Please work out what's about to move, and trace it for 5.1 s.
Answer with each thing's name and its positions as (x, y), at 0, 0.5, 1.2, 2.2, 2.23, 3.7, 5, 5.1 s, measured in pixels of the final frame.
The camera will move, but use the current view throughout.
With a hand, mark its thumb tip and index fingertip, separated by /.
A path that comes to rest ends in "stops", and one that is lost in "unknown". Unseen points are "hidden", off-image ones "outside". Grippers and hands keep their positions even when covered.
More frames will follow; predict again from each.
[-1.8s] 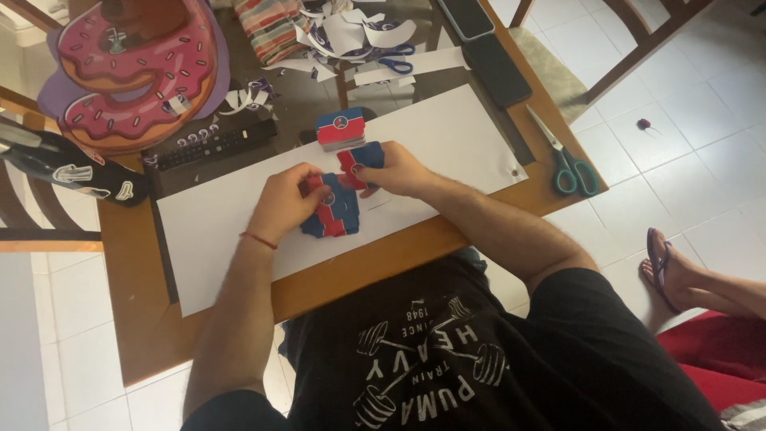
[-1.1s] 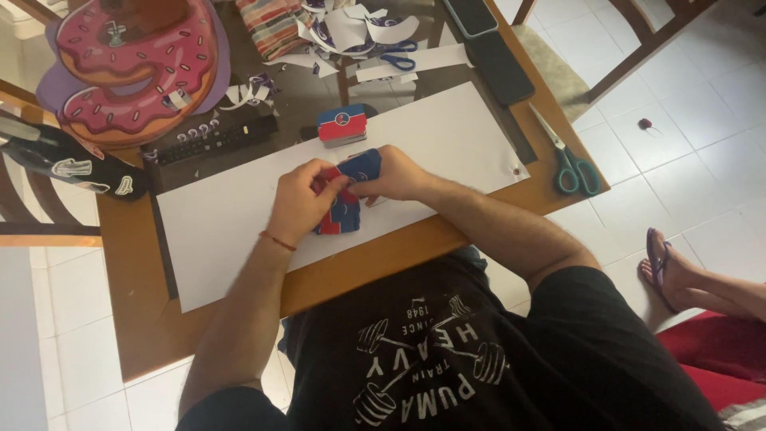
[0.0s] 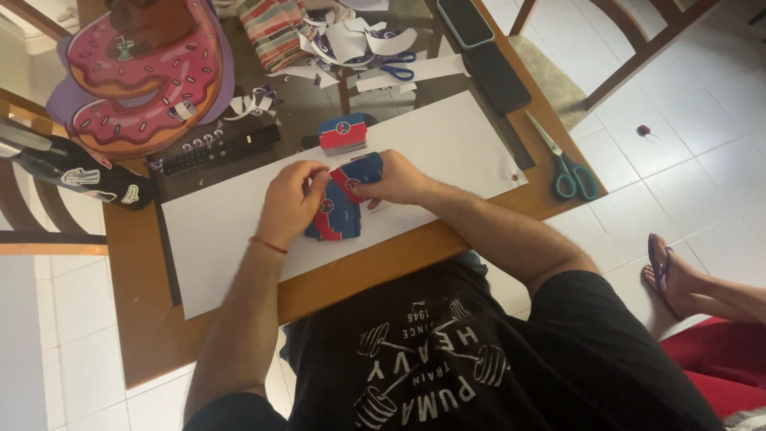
left hand: (330, 172)/(327, 171) (319, 174)/(309, 163) (327, 186)/(321, 180) (325, 210)/(316, 192) (325, 210)/(317, 191) (321, 207)/(315, 183) (325, 203)/(317, 183) (327, 204)/(317, 183)

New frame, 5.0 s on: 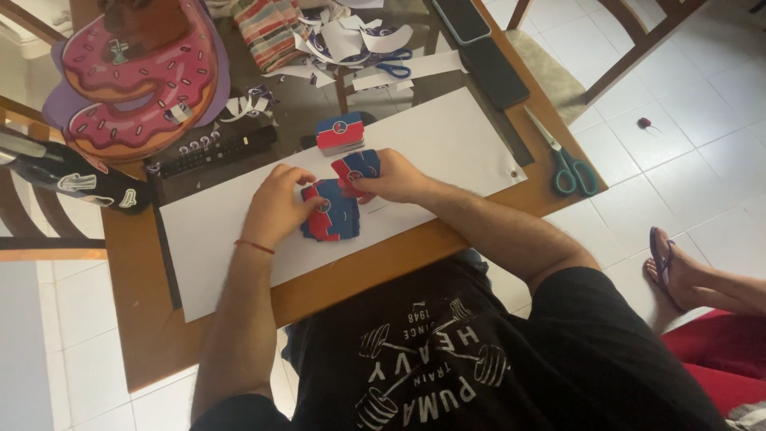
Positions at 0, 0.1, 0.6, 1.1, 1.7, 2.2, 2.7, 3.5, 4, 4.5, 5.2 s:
left hand: (322, 202)/(314, 182) (324, 203)/(314, 182) (347, 183)/(331, 177) (307, 179)/(305, 171) (323, 197)/(318, 181) (335, 181)/(322, 175) (321, 201)/(311, 188) (336, 182)/(327, 179) (310, 180)/(307, 176) (326, 198)/(316, 187) (312, 176)/(308, 165)

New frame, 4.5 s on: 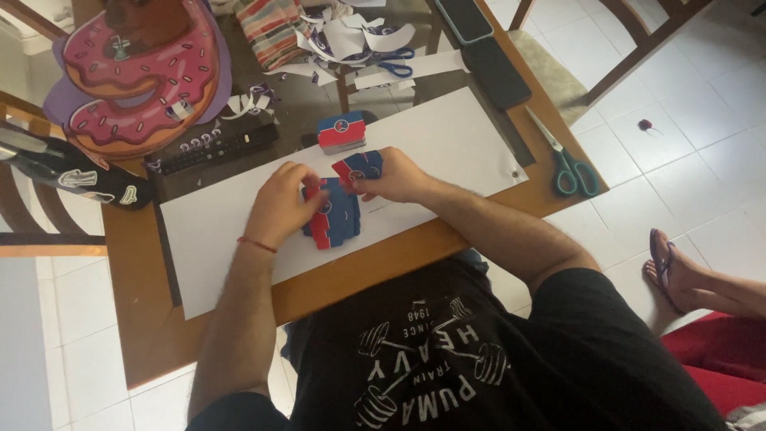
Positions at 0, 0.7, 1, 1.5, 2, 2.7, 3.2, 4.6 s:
left hand: (328, 197)/(317, 186) (314, 175)/(309, 164) (318, 199)/(315, 181) (328, 189)/(326, 179) (335, 181)/(326, 177) (323, 203)/(315, 187) (341, 181)/(329, 174) (330, 176)/(332, 175)
right hand: (351, 184)/(349, 176) (342, 193)/(347, 183) (347, 180)/(347, 175) (350, 184)/(349, 179) (339, 195)/(343, 191) (357, 175)/(343, 157) (348, 188)/(343, 180) (345, 187)/(343, 183)

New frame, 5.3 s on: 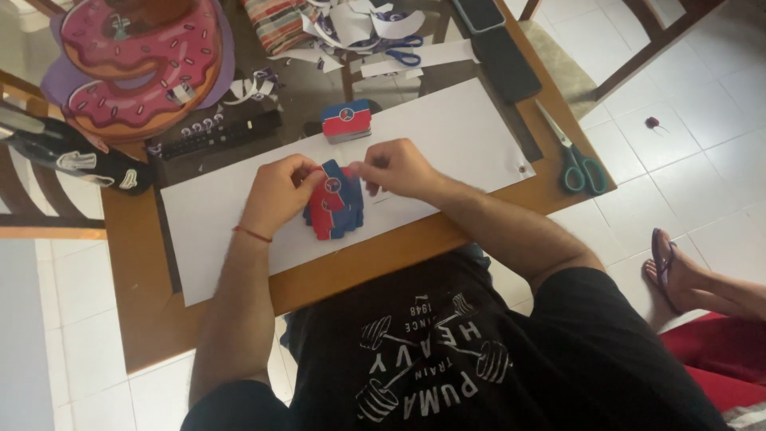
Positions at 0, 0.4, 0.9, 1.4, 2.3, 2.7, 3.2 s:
loose stack of red and blue cards: (335, 206) (334, 202) (349, 197) (351, 204) (360, 193) (366, 172) (350, 186)
left hand: (324, 174)/(319, 175) (318, 164)/(303, 170) (356, 195)/(325, 177) (350, 198)/(320, 177) (365, 201)/(352, 178) (345, 190)/(355, 170) (344, 199)/(337, 162)
right hand: (350, 166)/(363, 179) (354, 167)/(360, 172) (353, 175)/(357, 168) (361, 216)/(357, 169) (362, 208)/(363, 160) (364, 182)/(358, 141) (347, 173)/(346, 165)

